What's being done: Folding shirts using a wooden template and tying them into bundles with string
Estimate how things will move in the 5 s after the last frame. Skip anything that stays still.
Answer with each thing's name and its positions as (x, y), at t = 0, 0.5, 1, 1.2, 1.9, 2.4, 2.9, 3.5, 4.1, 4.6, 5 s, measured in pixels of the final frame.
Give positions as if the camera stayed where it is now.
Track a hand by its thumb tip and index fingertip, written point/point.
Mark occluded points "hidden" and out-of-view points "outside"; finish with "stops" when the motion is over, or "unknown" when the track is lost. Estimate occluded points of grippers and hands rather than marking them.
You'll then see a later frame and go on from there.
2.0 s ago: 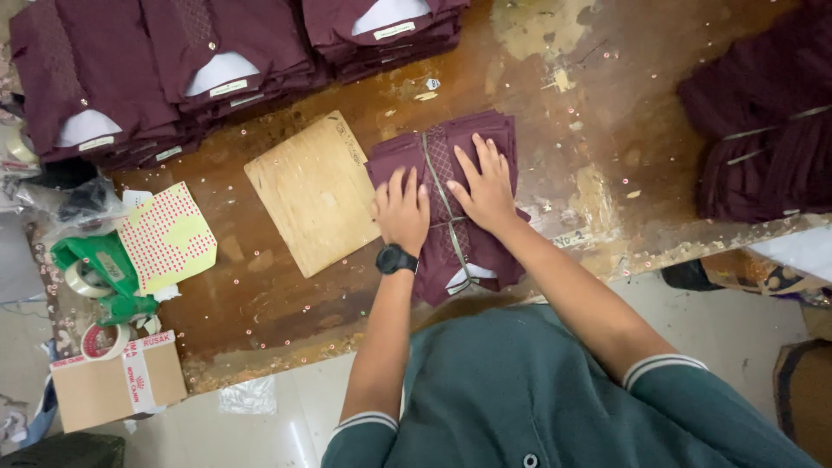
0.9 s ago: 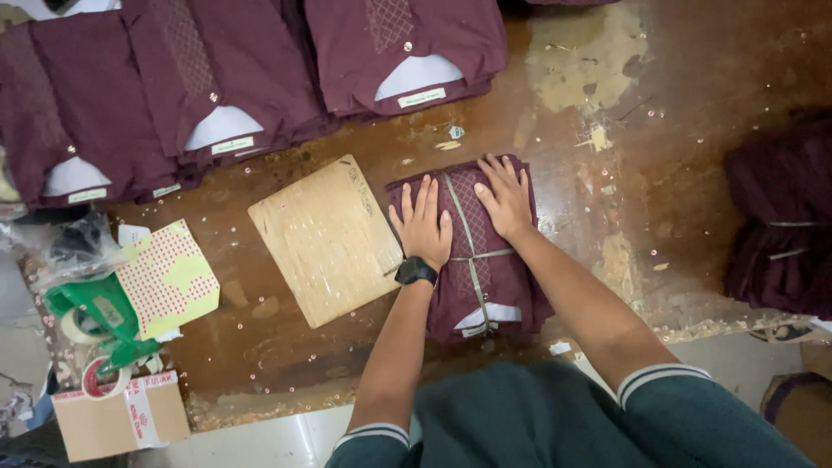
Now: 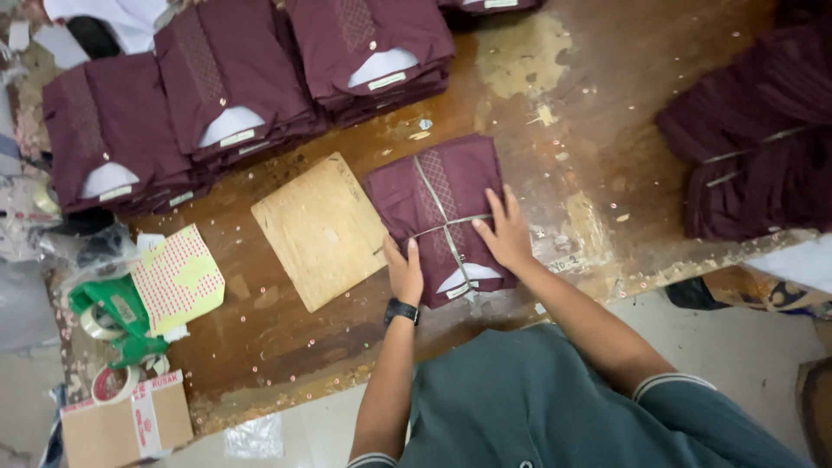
string-tied bundle of maroon shirts: (442, 221) (449, 232) (467, 272) (477, 273) outside outside outside (759, 113) stops
small stack of folded maroon shirts: (491, 5) (491, 5) (491, 5) (491, 5) (491, 5) (491, 5) (491, 5) (491, 5) (491, 5) outside outside
left hand: (412, 241)/(386, 235) (419, 253)/(403, 250) (450, 278)/(436, 269) (460, 281)/(446, 270) outside outside outside outside/(792, 94) (515, 129)/(503, 125) (515, 130)/(511, 119) (514, 124)/(509, 114)
right hand: (476, 222)/(488, 189) (491, 243)/(506, 234) (510, 292)/(518, 289) (528, 290)/(536, 288) outside outside outside outside (530, 65)/(519, 75) outside outside

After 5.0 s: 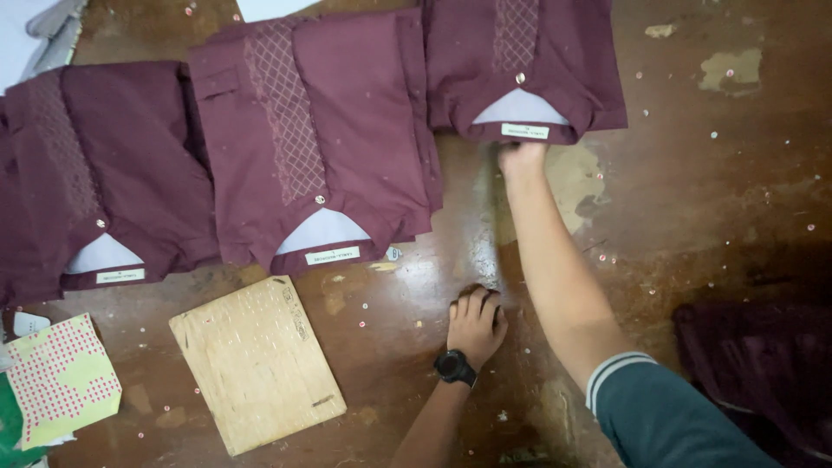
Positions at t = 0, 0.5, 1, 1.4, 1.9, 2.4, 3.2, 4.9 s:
small stack of folded maroon shirts: (523, 65) (535, 151) (529, 116) (531, 133) stops
left hand: (498, 309)/(495, 297) (536, 310)/(552, 302) (515, 221)/(544, 199) (517, 307)/(534, 276) outside outside outside outside
right hand: (531, 103)/(520, 112) (544, 168)/(536, 170) (554, 196)/(548, 193) (542, 259)/(551, 247) outside outside outside unknown

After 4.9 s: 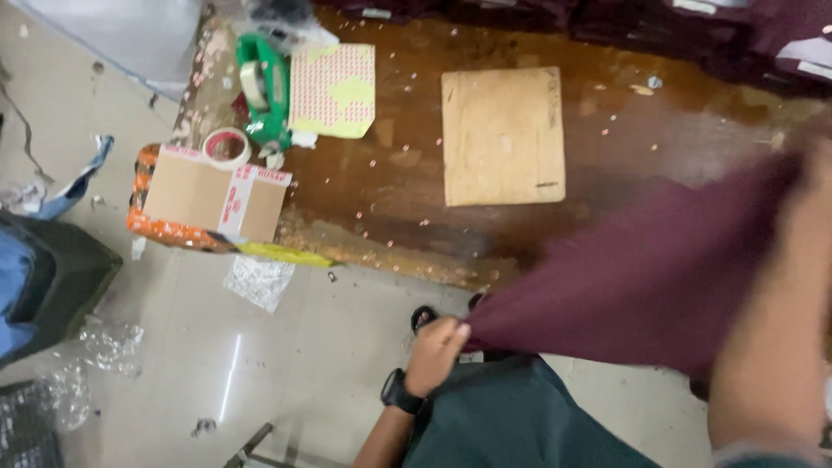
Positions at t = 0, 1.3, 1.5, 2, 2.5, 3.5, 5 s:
maroon embroidered shirt: (650, 279) (479, 198) (475, 197) (475, 197) (475, 197) (521, 190) (536, 206)
wooden folding board: (503, 137) (503, 137) (514, 77) (531, 58) (691, 84) (595, 233) (381, 175)
left hand: (461, 327)/(449, 347) (429, 159)/(422, 140) (459, 157)/(456, 136) (460, 158)/(459, 134) (446, 157)/(448, 134) (416, 182)/(409, 158) (370, 314)/(372, 299)

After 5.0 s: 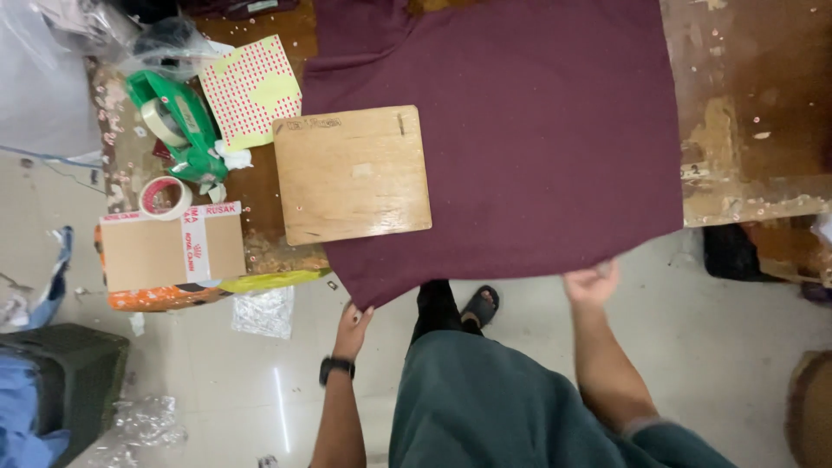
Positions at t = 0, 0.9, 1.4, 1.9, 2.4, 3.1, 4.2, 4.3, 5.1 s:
maroon embroidered shirt: (501, 143) (498, 111) (499, 109) (492, 135) (512, 143) (488, 154) (378, 162) (367, 166) (395, 168)
wooden folding board: (352, 174) (352, 174) (352, 174) (352, 174) (352, 174) (352, 174) (352, 174) (308, 186) (473, 178)
left hand: (371, 306)/(369, 291) (420, 177)/(418, 160) (345, 43)/(328, 43) (354, 170)/(336, 163) (436, 157)/(424, 148) (667, 180)/(658, 170) (361, 230)/(360, 227) (339, 232)/(345, 238) (447, 255)/(445, 241)
right hand: (611, 251)/(597, 235) (633, 144)/(660, 132) (593, 9)/outside (666, 144)/(666, 115) (710, 99)/(730, 98) (648, 76)/(647, 67) (319, 175)/(324, 176) (298, 168)/(290, 162) (498, 103)/(463, 83)

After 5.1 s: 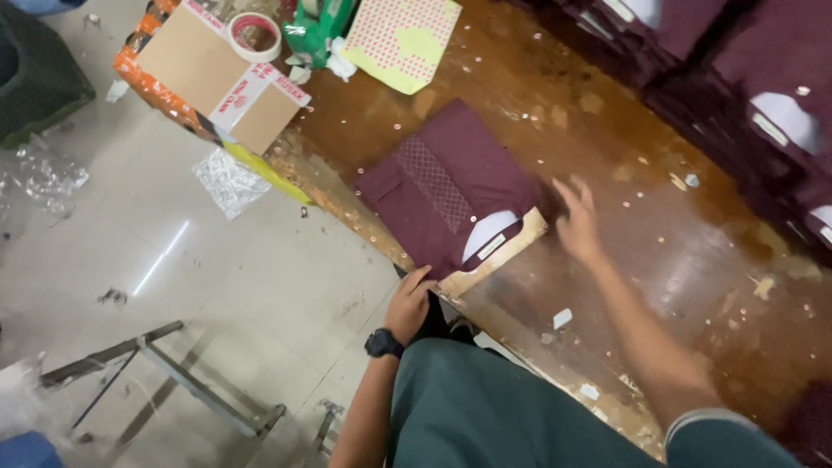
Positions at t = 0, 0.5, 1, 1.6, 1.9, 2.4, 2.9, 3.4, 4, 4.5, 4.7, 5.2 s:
maroon embroidered shirt: (449, 192) (461, 197) (454, 192) (507, 184) (804, 88) outside (830, 53) stops
wooden folding board: (497, 255) (511, 264) (628, 274) stops
left hand: (424, 291)/(433, 280) (441, 286)/(442, 276) (425, 251)/(418, 250) (472, 202)/(471, 185) (719, 92)/(743, 75) (781, 28)/outside (599, 137)/(607, 117) (411, 339)/(406, 320) outside outside outside outside
right hand: (564, 218)/(555, 182) (532, 280)/(530, 281) (641, 271)/(669, 271) (547, 199)/(546, 194) outside (811, 2)/outside (799, 44)/outside (426, 328)/(417, 304) (365, 445)/(355, 420) outside outside (537, 408)/(532, 397)

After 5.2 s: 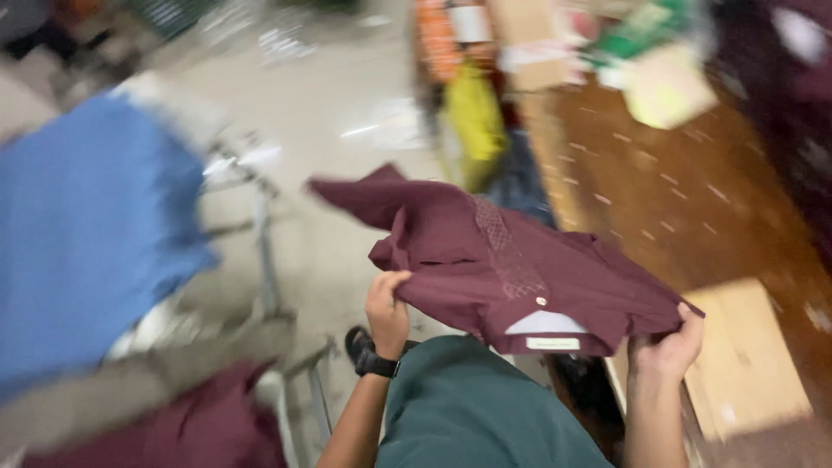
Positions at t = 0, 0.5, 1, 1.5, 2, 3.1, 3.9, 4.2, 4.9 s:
wooden folding board: (741, 360) (741, 360) (741, 360) (741, 360) hidden outside (593, 167) stops
maroon embroidered shirt: (501, 266) (752, 403) (705, 223) (654, 234) (676, 259) (681, 230) (681, 230) (681, 230) (671, 259)
left hand: (393, 287)/(403, 273) (602, 281)/(624, 256) (531, 166)/(526, 170) (605, 160)/(618, 149) (627, 172)/(637, 152) (559, 160)/(570, 143) (544, 116)/(541, 104) (438, 168)/(425, 151) (504, 171)/(492, 179)
right hand: (677, 309)/(675, 302) outside (697, 111)/(721, 97) (689, 313)/(708, 325) (699, 401)/(718, 418) outside (612, 336)/(629, 348) (559, 439)/(568, 447) (588, 340)/(592, 344)

